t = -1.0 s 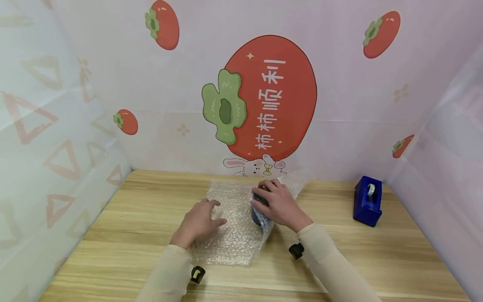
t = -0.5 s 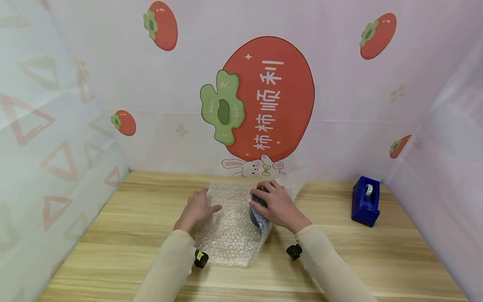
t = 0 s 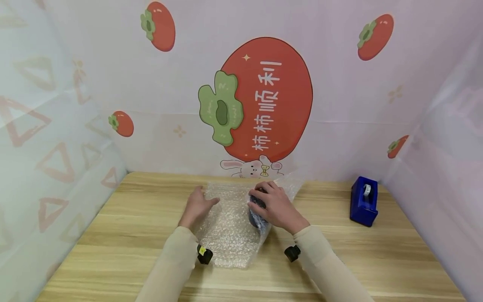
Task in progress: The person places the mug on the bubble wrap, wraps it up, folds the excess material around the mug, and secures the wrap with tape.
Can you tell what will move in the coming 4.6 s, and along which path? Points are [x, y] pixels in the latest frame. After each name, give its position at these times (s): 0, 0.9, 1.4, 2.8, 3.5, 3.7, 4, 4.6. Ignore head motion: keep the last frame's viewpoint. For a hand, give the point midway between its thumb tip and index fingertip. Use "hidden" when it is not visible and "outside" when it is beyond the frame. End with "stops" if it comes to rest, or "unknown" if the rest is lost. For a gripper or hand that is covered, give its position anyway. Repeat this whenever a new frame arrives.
bubble wrap sheet: [234, 226] [233, 224] [235, 224] [242, 226] stops
left hand: [205, 193] [213, 197] [225, 193] [240, 188] [242, 189] [242, 189] [243, 189] [243, 197]
right hand: [245, 201] [245, 201] [244, 201] [245, 202] [255, 200] [257, 200] [259, 200] [260, 203]

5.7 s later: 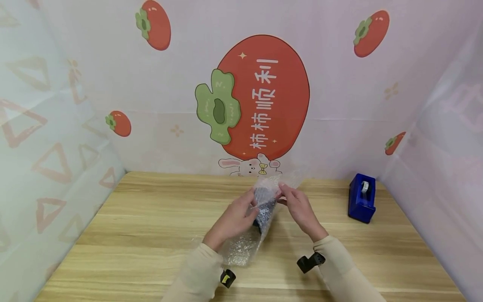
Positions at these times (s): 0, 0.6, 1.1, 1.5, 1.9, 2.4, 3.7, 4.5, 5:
bubble wrap sheet: [257, 223] [258, 221] [260, 219] [260, 218] [261, 216] [262, 215] stops
left hand: [254, 209] [254, 205] [256, 199] [259, 198] [259, 199] [259, 202] [257, 208] stops
right hand: [273, 191] [274, 202] [275, 206] [275, 205] [276, 203] [270, 202] [265, 210] [285, 205] [275, 206]

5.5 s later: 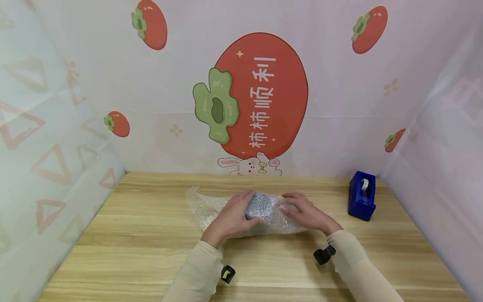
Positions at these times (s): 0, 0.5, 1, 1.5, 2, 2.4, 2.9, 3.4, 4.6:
right hand: [277, 206] [271, 212] [272, 212] [273, 212] [274, 200] [271, 201] [269, 193] [271, 187] [278, 209]

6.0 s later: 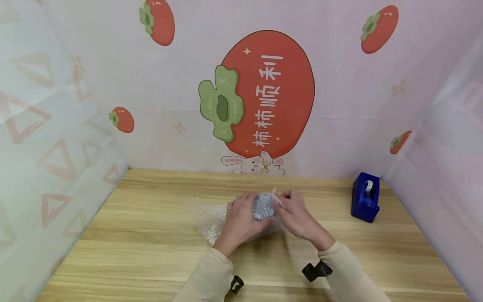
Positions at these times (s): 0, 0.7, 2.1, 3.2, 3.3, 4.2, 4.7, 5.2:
bubble wrap sheet: [260, 215] [261, 215] [258, 216] [260, 216] [260, 216] [262, 212] [270, 212] [273, 216]
dark blue mug: [263, 209] [263, 209] [261, 210] [262, 212] [262, 213] [265, 216] [269, 220] [269, 219]
left hand: [263, 208] [263, 209] [258, 208] [255, 218] [254, 218] [263, 231] [267, 223] [263, 222]
right hand: [270, 199] [270, 205] [266, 205] [266, 205] [267, 207] [271, 216] [278, 220] [279, 228]

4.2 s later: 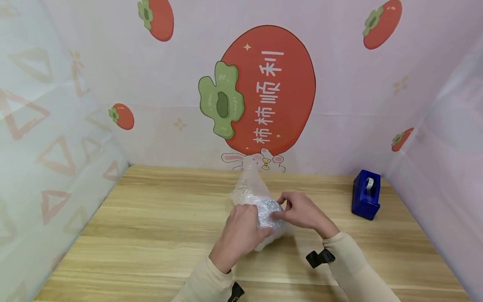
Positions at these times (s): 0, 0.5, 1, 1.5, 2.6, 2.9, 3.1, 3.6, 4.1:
bubble wrap sheet: [262, 210] [270, 210] [273, 213] [273, 215] [275, 220] stops
left hand: [262, 229] [266, 221] [263, 219] stops
right hand: [271, 214] [278, 217] [279, 225] [274, 233] [275, 206] [276, 207] [275, 206] [277, 207] [275, 210]

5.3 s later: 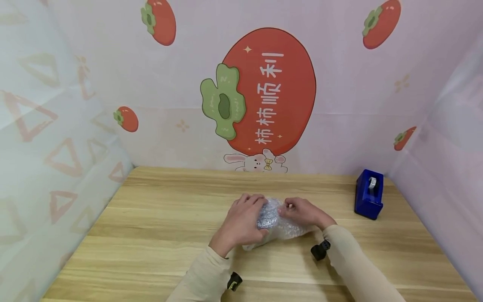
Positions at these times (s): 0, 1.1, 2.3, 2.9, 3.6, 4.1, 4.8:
left hand: [264, 217] [267, 216] [271, 218] [265, 206] [259, 210] [263, 215] [270, 212]
right hand: [279, 213] [278, 199] [278, 191] [293, 186] [283, 200] [277, 195] [277, 193]

